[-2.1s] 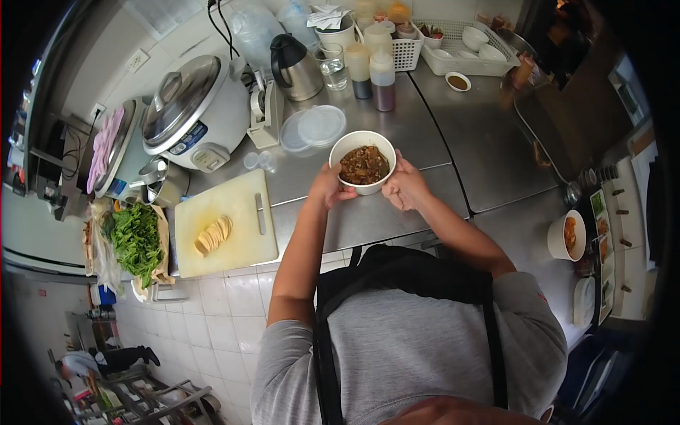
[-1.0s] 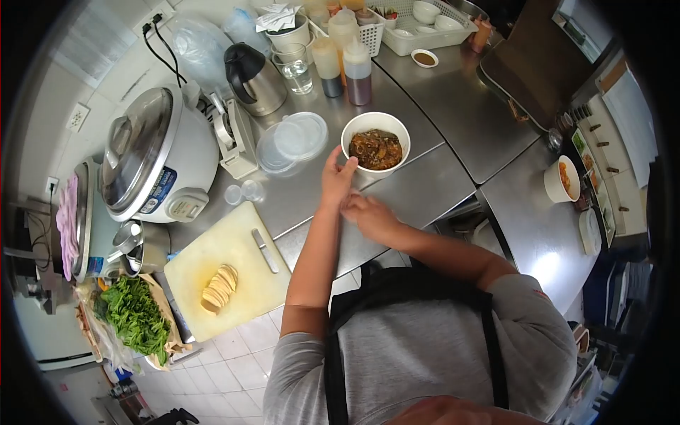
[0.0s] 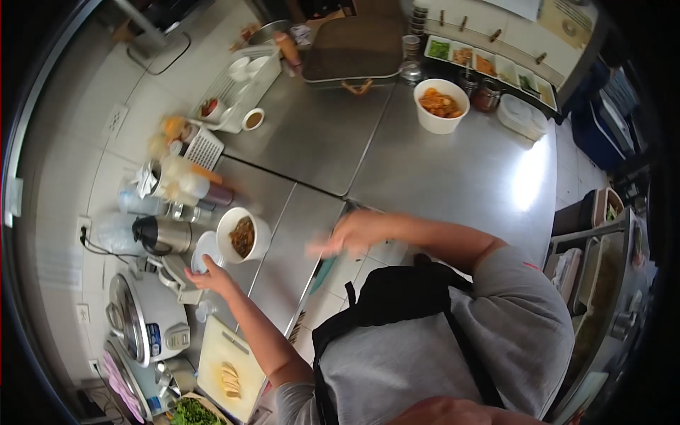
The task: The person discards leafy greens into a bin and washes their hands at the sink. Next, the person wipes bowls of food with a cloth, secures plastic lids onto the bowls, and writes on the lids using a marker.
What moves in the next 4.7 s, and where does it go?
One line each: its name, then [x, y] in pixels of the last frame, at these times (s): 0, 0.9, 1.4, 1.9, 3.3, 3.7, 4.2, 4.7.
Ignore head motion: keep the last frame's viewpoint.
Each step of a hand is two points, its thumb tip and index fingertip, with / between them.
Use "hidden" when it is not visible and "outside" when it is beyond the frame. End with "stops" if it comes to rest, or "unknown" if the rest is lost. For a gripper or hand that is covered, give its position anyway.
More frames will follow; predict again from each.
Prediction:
white paper bowl of orange food: [441, 105] [435, 121] [446, 158] [458, 167] [436, 158] [430, 144] [419, 137] [418, 144]
pink cloth: [322, 248] [492, 143] [474, 156] [484, 161] [467, 156] [459, 157] [455, 144] [461, 159]
left hand: [208, 252]/[192, 263] [423, 128]/[416, 130] [431, 140]/[429, 146] [441, 149]/[432, 158] [414, 148]/[411, 152] [416, 143]/[413, 146] [398, 144]/[414, 144] [404, 152]/[396, 159]
right hand: [343, 250]/[337, 250] [504, 113]/[501, 115] [436, 129]/[435, 123] [450, 136]/[451, 132] [466, 141]/[459, 142] [465, 137]/[457, 133] [463, 161]/[459, 161] [494, 68]/[495, 68]

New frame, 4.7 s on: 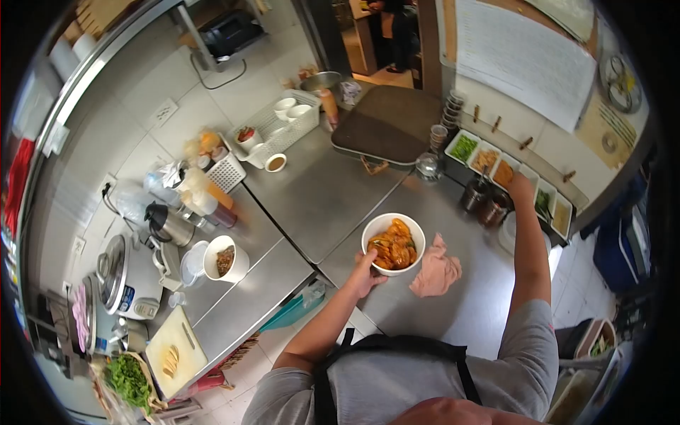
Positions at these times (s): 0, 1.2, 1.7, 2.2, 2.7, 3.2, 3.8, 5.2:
white paper bowl of orange food: [393, 244] [394, 244] [393, 244] [394, 244] [361, 246] [273, 238] [264, 240] [264, 240]
metal spoon: hidden hidden [463, 190] [412, 230] hidden hidden hidden hidden
clear plastic lid: hidden hidden hidden hidden hidden [185, 274] [179, 272] [206, 264]
left hand: [375, 249]/[372, 250] [376, 250]/[371, 251] [373, 250]/[374, 251] [375, 250]/[372, 250] [343, 256]/[348, 251] [264, 246]/[266, 251] [197, 282]/[190, 277] [206, 281]/[198, 265]
right hand: [513, 180]/[516, 180] [528, 175]/[529, 176] [487, 196]/[488, 196] [434, 234]/[435, 230] [530, 177]/[530, 174] [505, 178]/[509, 165] [288, 254]/[281, 236] [219, 248]/[224, 243]

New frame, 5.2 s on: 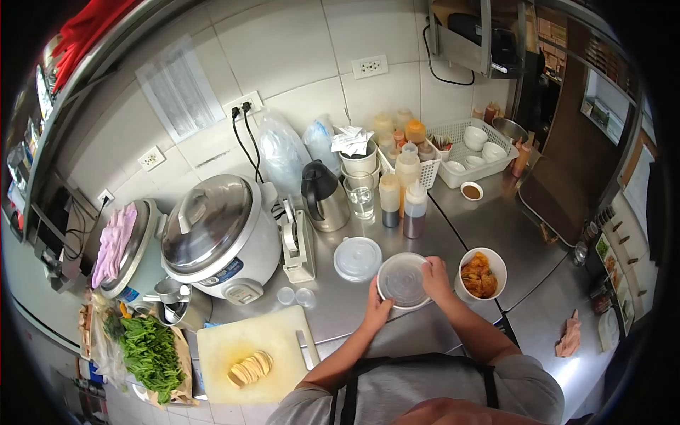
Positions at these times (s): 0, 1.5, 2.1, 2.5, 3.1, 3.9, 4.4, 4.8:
clear plastic lid: hidden hidden hidden hidden hidden [361, 258] [352, 236] [354, 246]
small translucent plastic lid: [357, 258] [357, 258] [357, 258] [357, 258] [357, 258] [361, 256] [356, 236] [364, 245]
left hand: [393, 299]/[381, 274] [388, 258]/[392, 256] [389, 257]/[391, 258] [384, 260]/[386, 260] [383, 262]/[387, 263] [367, 279]/[365, 275] [347, 246]/[347, 245] [352, 254]/[352, 254]
right hand: [425, 264]/[427, 260] [412, 257]/[413, 258] [411, 257]/[413, 259] [411, 259]/[414, 261] [409, 257]/[412, 261] [417, 256]/[419, 256] [391, 244]/[393, 241] [367, 251]/[370, 251]

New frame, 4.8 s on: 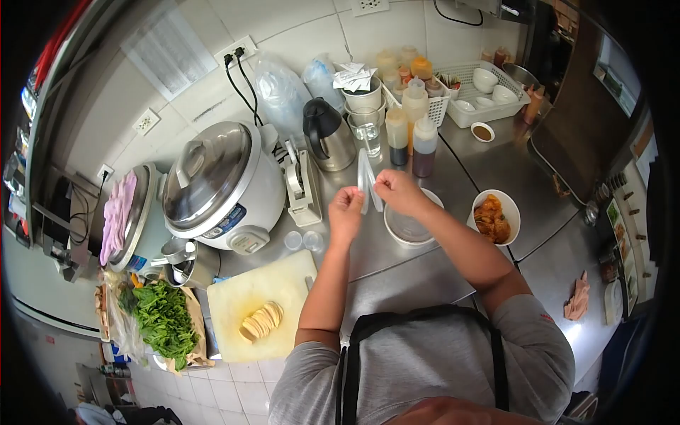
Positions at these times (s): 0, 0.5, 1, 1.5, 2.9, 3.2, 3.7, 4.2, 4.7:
clear plastic lid: [361, 183] [325, 174] [351, 203] [350, 220] [355, 221] [356, 201] [338, 207] [300, 207] [300, 216]
clear plastic lid: hidden hidden hidden hidden hidden hidden [344, 209] [343, 225] [343, 225]
small translucent plastic lid: [372, 182] [366, 184] [360, 185] stops
left hand: [359, 191]/[359, 191] [293, 194]/[303, 181] [320, 214]/[328, 207] [320, 222]/[334, 215] [327, 223]/[338, 218] [322, 209]/[307, 205] [345, 209]/[344, 211] [282, 212]/[284, 215] [278, 231]/[277, 230]
right hand: [375, 188]/[378, 188] [377, 161]/[370, 163] [385, 184]/[385, 186] [387, 206]/[384, 210] [382, 209]/[380, 206] [377, 204]/[376, 206] [355, 208]/[356, 211] [376, 176]/[381, 170] [353, 134]/[386, 116]

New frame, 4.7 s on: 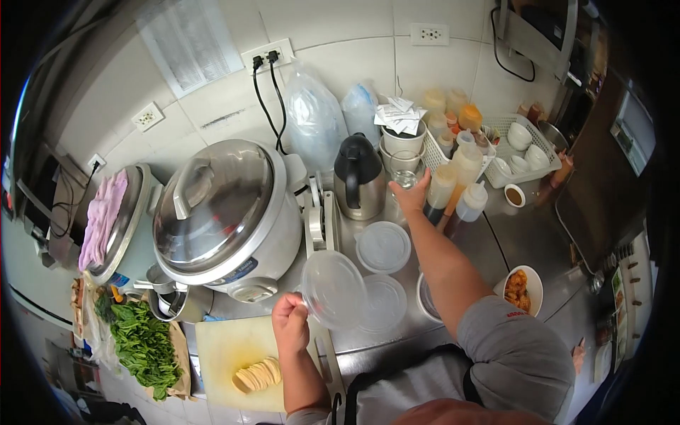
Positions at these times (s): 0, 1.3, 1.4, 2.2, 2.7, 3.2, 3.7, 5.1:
clear plastic lid: [334, 290] [345, 326] [347, 331] [351, 338] [350, 334] [348, 335] [345, 327] [350, 330]
clear drinking glass: [405, 177] [498, 416] outside hidden hidden hidden hidden hidden
left hand: [303, 304]/[303, 305] [319, 339]/[320, 341] [317, 344]/[320, 346] [323, 346]/[324, 348] [320, 342]/[322, 344] [319, 343]/[320, 345] [313, 340]/[314, 341] [319, 340]/[321, 341]
right hand: [391, 183]/[430, 169] outside/[506, 334] outside/[508, 377] unknown

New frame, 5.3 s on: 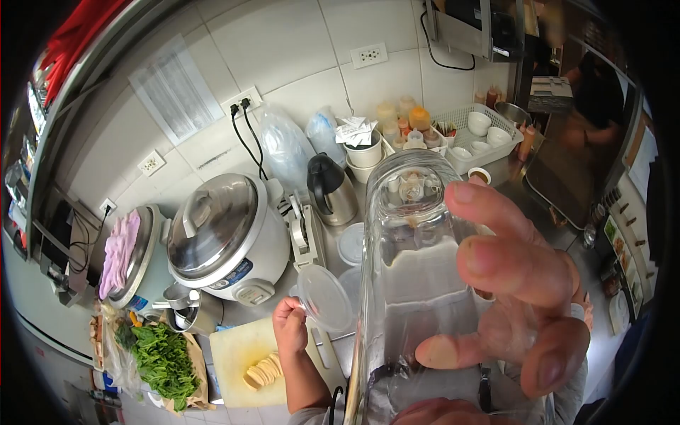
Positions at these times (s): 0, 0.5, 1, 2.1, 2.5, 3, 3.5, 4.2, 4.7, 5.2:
white paper bowl of orange food: [493, 254] [493, 254] [493, 254] [493, 254] [493, 254] [493, 254] [503, 263] [500, 273] [497, 267] [496, 260]
clear plastic lid: [324, 297] [325, 295] [324, 292] [309, 303] [334, 288] [478, 256] [494, 258] [492, 269] [489, 264] [488, 260]
clear drinking glass: [430, 289] [421, 273] [406, 240] [365, 192] stops
left hand: [301, 310]/[302, 310] [301, 308]/[302, 309] [302, 305]/[303, 306] [291, 317]/[290, 316] [305, 308]/[305, 308] [450, 283]/[447, 274] [494, 282]/[470, 265] [488, 292]/[471, 271] [475, 255]/[469, 245] [474, 241]/[473, 238]
right hand: [427, 379]/[546, 385] [421, 365]/[557, 385] [410, 344]/[561, 374] [355, 198]/[381, 176] [354, 208]/[377, 199] [493, 239]/[491, 226] [508, 247]/[513, 234] [500, 245]/[500, 242] [498, 243]/[498, 243] [493, 233]/[491, 232]

